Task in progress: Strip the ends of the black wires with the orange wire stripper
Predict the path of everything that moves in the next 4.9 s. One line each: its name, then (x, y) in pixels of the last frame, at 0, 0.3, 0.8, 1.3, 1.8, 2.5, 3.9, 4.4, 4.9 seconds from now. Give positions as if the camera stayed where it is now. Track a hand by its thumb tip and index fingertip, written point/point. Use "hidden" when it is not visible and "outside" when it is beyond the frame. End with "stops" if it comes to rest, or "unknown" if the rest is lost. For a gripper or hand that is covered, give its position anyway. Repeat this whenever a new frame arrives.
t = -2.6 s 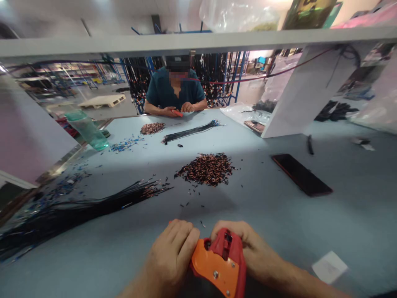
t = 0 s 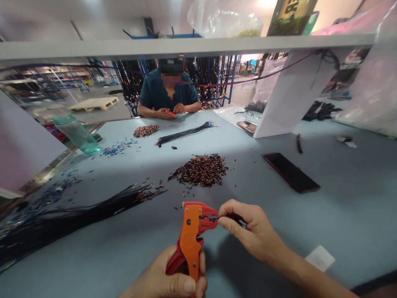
orange and red wire stripper: (189, 244) (189, 245) (187, 244) (188, 246) (191, 252) (190, 254) (187, 249) (186, 245) (185, 241)
left hand: (196, 288)/(203, 271) (194, 289)/(202, 271) (193, 289)/(200, 270) (196, 292)/(199, 280) (201, 297)/(202, 282) (204, 294)/(199, 288) (205, 281)/(189, 287) unknown
right hand: (219, 217)/(221, 226) (221, 216)/(220, 225) (220, 217)/(219, 225) (221, 219)/(225, 232) (224, 223)/(230, 236) (224, 226)/(231, 237) (221, 224)/(222, 238) (220, 220)/(219, 234) (221, 217)/(221, 230)

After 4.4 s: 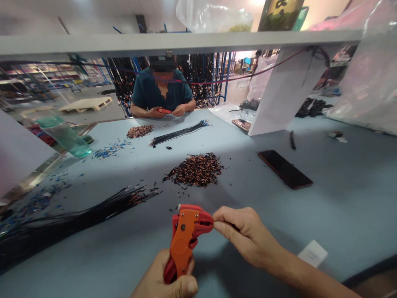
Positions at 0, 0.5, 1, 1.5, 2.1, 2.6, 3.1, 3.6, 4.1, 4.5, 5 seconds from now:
orange and red wire stripper: (181, 248) (180, 244) (169, 230) (179, 242) (181, 251) (180, 251) (178, 251) (176, 251) (196, 273) stops
single black wire: (231, 224) (231, 223) (231, 217) (228, 234) (222, 236) (224, 239) (224, 237) (218, 232) hidden hidden hidden
right hand: (215, 221)/(214, 236) (216, 218)/(216, 231) (217, 214)/(220, 226) (212, 234)/(217, 244) (205, 237)/(204, 246) (204, 245)/(195, 256) (201, 240)/(200, 252) (201, 236)/(208, 242) (199, 258)/(210, 257) (201, 257)/(214, 260) (203, 254)/(211, 262)

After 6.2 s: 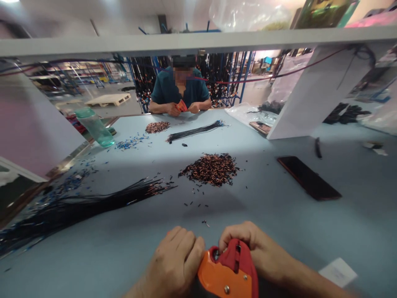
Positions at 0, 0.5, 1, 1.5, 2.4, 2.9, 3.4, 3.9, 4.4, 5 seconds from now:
orange and red wire stripper: (215, 277) (213, 273) (212, 267) (212, 265) (211, 265) (209, 263) (209, 260) (189, 227) (193, 227) (198, 240)
single black wire: hidden hidden hidden hidden hidden hidden hidden (234, 230) (243, 215) (245, 217)
left hand: (200, 248)/(204, 250) (197, 246)/(203, 245) (200, 244)/(203, 238) (197, 242)/(203, 234) (195, 243)/(203, 244) (196, 246)/(201, 249) (195, 249)/(198, 263) (190, 233)/(192, 227) (197, 258)/(204, 248) (197, 291)/(208, 272)
right hand: (226, 257)/(228, 262) (222, 257)/(226, 259) (222, 255)/(224, 255) (220, 254)/(224, 256) (222, 258)/(226, 258) (220, 258)/(225, 258) (217, 260)/(227, 269) (217, 234)/(220, 241) (231, 215)/(225, 218) (228, 215)/(229, 223)

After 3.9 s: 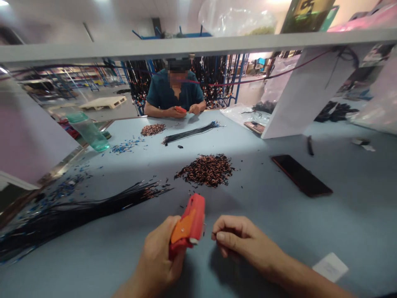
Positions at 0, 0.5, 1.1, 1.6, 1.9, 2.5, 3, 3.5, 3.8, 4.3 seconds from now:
orange and red wire stripper: (184, 230) (188, 230) (194, 242) (194, 245) (194, 245) (193, 244) (193, 246) (193, 247) stops
single black wire: (228, 231) (237, 216) (239, 217) (240, 219) (240, 220) (242, 222) stops
left hand: (186, 236)/(188, 230) (192, 261)/(200, 250) (192, 294)/(204, 275) (201, 294)/(203, 271) (202, 293)/(204, 273) (203, 292)/(203, 271) (206, 289)/(199, 280) (209, 285)/(198, 281) (207, 284)/(195, 280) (213, 285)/(192, 282)
right hand: (212, 235)/(215, 242) (225, 215)/(220, 220) (223, 217)/(224, 224) (223, 218)/(225, 225) (223, 220)/(226, 226) (224, 222)/(228, 229) (226, 223)/(232, 231) (227, 223)/(233, 232) (228, 224)/(234, 233) (229, 225)/(237, 236)

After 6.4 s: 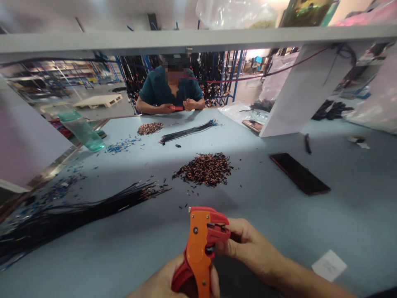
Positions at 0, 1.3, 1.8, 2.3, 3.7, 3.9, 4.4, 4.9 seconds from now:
orange and red wire stripper: (197, 254) (197, 255) (198, 253) (198, 252) (166, 215) (164, 215) (149, 206) (139, 202)
single black wire: (236, 238) (235, 240) hidden hidden (228, 217) (230, 222) (219, 205) (233, 219)
left hand: outside/(214, 293) outside unknown
right hand: (218, 245)/(202, 246) (214, 253)/(204, 255) (216, 254)/(204, 254) (213, 255)/(204, 255) (219, 219)/(223, 224) (222, 221)/(225, 229) (217, 208)/(213, 214) (200, 199)/(202, 196)

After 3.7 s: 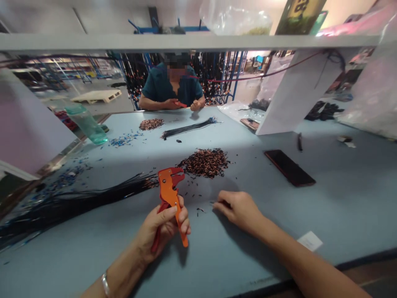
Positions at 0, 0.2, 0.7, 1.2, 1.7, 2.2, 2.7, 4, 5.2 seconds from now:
orange and red wire stripper: (169, 197) (167, 198) (154, 190) (145, 187) (144, 187) (146, 189) (148, 190) (151, 189) (158, 188)
single black wire: (223, 204) (225, 208) (216, 194) (228, 205) (226, 204) (221, 199) (227, 197) (251, 207) (222, 218)
left hand: (178, 208)/(183, 205) (177, 207)/(181, 204) (167, 198)/(170, 197) (159, 194)/(161, 192) (159, 193)/(159, 191) (161, 195)/(161, 193) (162, 195)/(162, 194) (164, 196)/(164, 193) (171, 201)/(172, 195)
right hand: (215, 206)/(218, 210) (218, 207)/(220, 214) (214, 196)/(210, 201) (198, 189)/(201, 186) (198, 185)/(201, 181) (200, 179)/(201, 174) (202, 179)/(203, 173) (223, 197)/(224, 196) (201, 189)/(202, 192)

